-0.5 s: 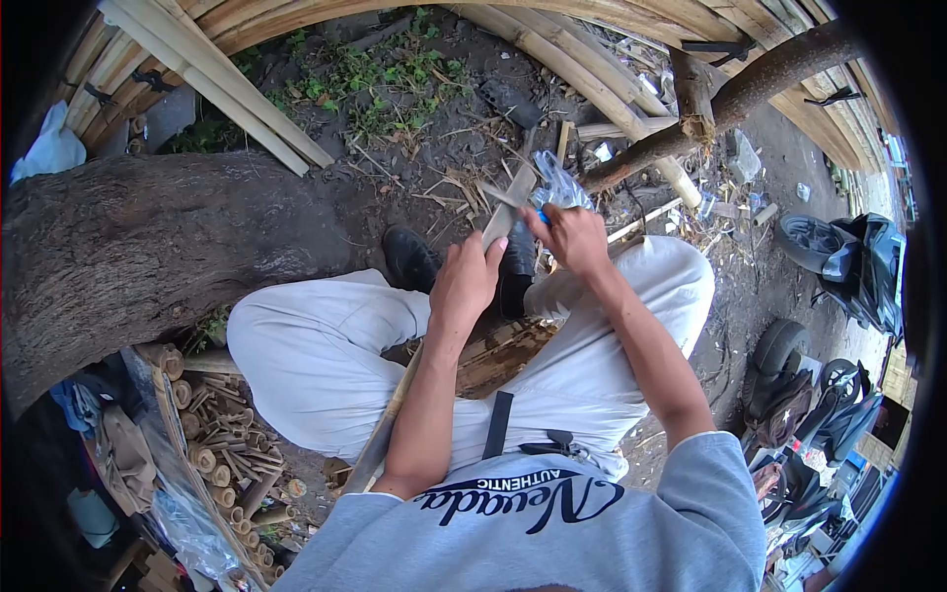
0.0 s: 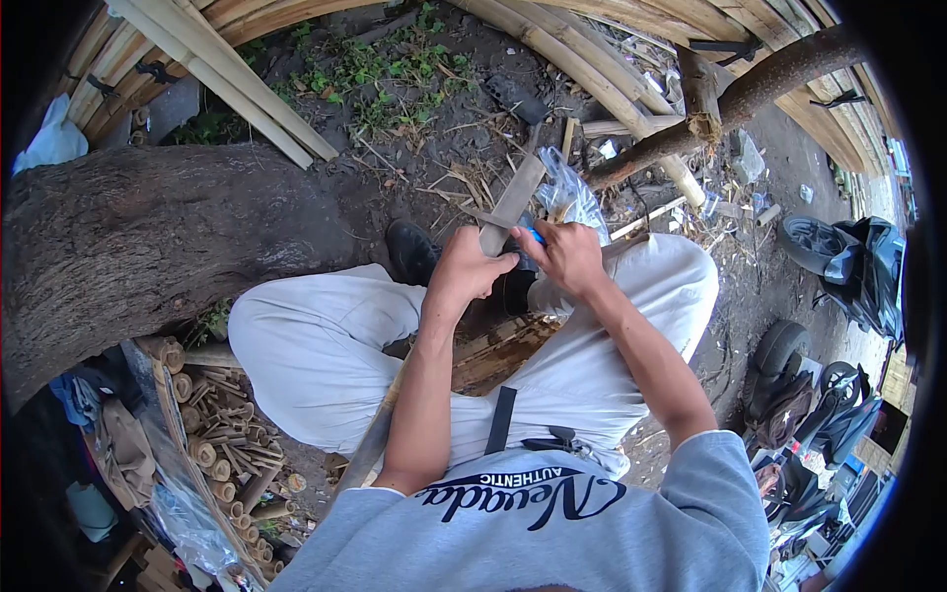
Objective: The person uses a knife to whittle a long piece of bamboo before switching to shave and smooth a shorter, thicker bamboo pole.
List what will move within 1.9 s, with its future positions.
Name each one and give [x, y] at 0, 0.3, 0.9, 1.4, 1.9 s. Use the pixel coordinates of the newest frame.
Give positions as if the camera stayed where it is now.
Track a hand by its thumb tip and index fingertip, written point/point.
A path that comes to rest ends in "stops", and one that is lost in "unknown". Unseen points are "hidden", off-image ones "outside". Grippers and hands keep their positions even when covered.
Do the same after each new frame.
blue-handled knife: [506, 223] [513, 214] [504, 223] [525, 209] [518, 204]
left hand: [511, 259]/[506, 250] [506, 260]/[496, 250] [498, 256]/[487, 243] [493, 250]/[477, 237] [495, 252]/[477, 232]
right hand: [515, 234]/[547, 248] [527, 216]/[558, 235] [516, 233]/[550, 245] [530, 210]/[555, 224] [529, 209]/[558, 225]

